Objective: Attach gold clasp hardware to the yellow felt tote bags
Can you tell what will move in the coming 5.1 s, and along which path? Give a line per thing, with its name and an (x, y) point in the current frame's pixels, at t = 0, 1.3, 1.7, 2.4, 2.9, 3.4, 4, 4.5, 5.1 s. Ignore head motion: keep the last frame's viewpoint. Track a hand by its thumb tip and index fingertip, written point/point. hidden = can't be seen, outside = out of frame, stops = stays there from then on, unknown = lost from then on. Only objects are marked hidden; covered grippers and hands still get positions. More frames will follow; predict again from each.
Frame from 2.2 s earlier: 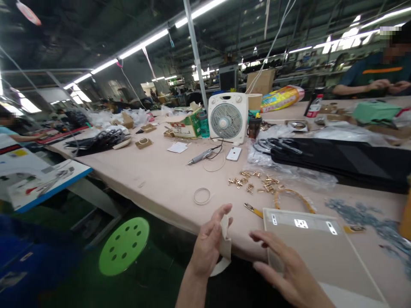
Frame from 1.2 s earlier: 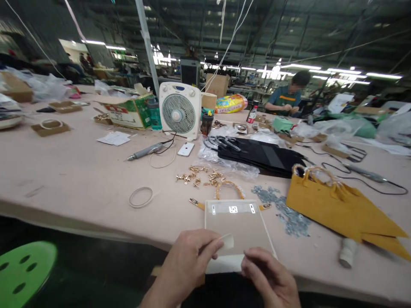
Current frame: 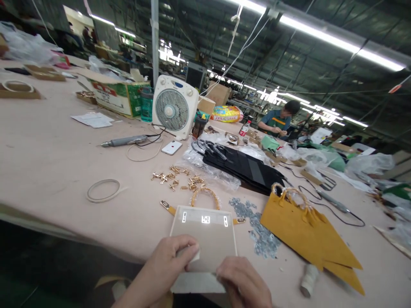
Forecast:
cream tape strip with tan backing: (194, 256) (195, 249) (172, 296) outside (183, 296) (180, 293) (180, 284) (198, 261) (190, 269)
left hand: (200, 247)/(199, 261) (199, 244)/(201, 242) (196, 249)/(198, 224) (198, 262)/(208, 243) (205, 274)/(202, 293) (195, 257)/(197, 268) (194, 249)/(197, 260) (201, 258)/(204, 246) (192, 269)/(199, 240)
right hand: (221, 276)/(216, 278) (224, 220)/(224, 209) (229, 210)/(228, 208) (204, 265)/(197, 267) (211, 279)/(202, 282) (216, 218)/(214, 218) (204, 217)/(203, 219) (209, 209)/(206, 209) (202, 264)/(196, 250)

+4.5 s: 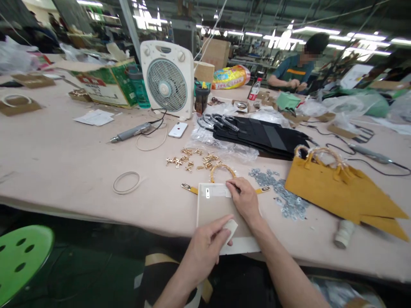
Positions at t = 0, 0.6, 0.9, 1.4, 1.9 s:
cream tape strip with tan backing: (227, 231) (221, 239) (225, 244) (207, 232) (209, 234)
left hand: (230, 229)/(231, 217) (223, 240)/(225, 214) (223, 238)/(230, 240) (211, 222)/(213, 233) (209, 227)/(213, 234)
right hand: (229, 183)/(226, 184) (233, 235)/(224, 223) (231, 240)/(226, 241) (236, 242)/(233, 244) (205, 191)/(205, 194)

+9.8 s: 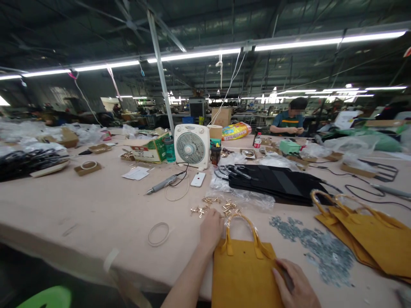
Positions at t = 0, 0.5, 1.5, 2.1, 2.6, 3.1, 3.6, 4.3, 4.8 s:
yellow felt tote panel with straps: (246, 275) (250, 293) (261, 299) (256, 301) (265, 287) (264, 286) (265, 286) (265, 286) (250, 264)
gold clasp stud: hidden (217, 217) (250, 244) (256, 253) (252, 246) (238, 246) (237, 247) (235, 247) (236, 252)
left hand: (221, 220)/(223, 218) (218, 221)/(220, 222) (237, 246)/(239, 234) (230, 258)/(226, 258) (225, 236)/(226, 230) (229, 236)/(229, 230) (229, 237)/(231, 234) (230, 240)/(233, 237) (215, 232)/(219, 225)
right hand: (277, 271)/(277, 262) (283, 265)/(280, 258) (254, 247)/(251, 236) (257, 255)/(256, 252) (252, 248)/(252, 247) (239, 247)/(238, 246) (238, 251)/(236, 246) (234, 249)/(233, 247) (224, 216)/(221, 211)

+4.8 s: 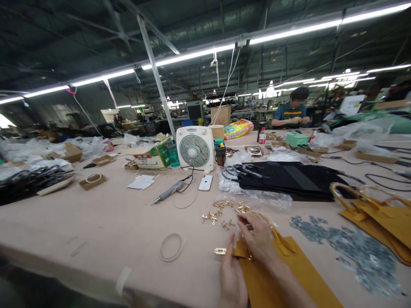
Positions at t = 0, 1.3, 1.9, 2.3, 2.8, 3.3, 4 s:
yellow felt tote panel with straps: (279, 278) (283, 291) (288, 294) (289, 299) outside outside outside
gold clasp stud: hidden hidden hidden hidden (299, 217) (339, 275) (333, 281)
left hand: (233, 242)/(236, 233) (241, 245)/(245, 242) (242, 246)/(247, 243) (244, 247)/(248, 243) (249, 248)/(236, 237) (302, 261)/(318, 259) (336, 268)/(337, 263)
right hand: (240, 222)/(236, 216) (261, 211)/(253, 205) (247, 224)/(245, 220) (257, 224)/(251, 223) (298, 221)/(292, 215) (343, 281)/(336, 275) (343, 290)/(329, 280)

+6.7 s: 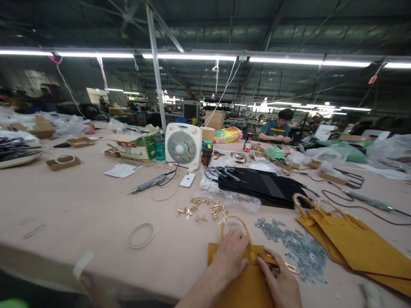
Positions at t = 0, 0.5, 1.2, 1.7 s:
yellow felt tote panel with straps: (247, 284) (243, 280) (240, 263) (238, 262)
left hand: (248, 264)/(249, 247) (220, 260)/(221, 255) (219, 262)/(221, 246) (226, 272)/(227, 250)
right hand: (260, 258)/(264, 252) (248, 235)/(255, 223) (199, 218)/(195, 210) (157, 238)/(150, 227)

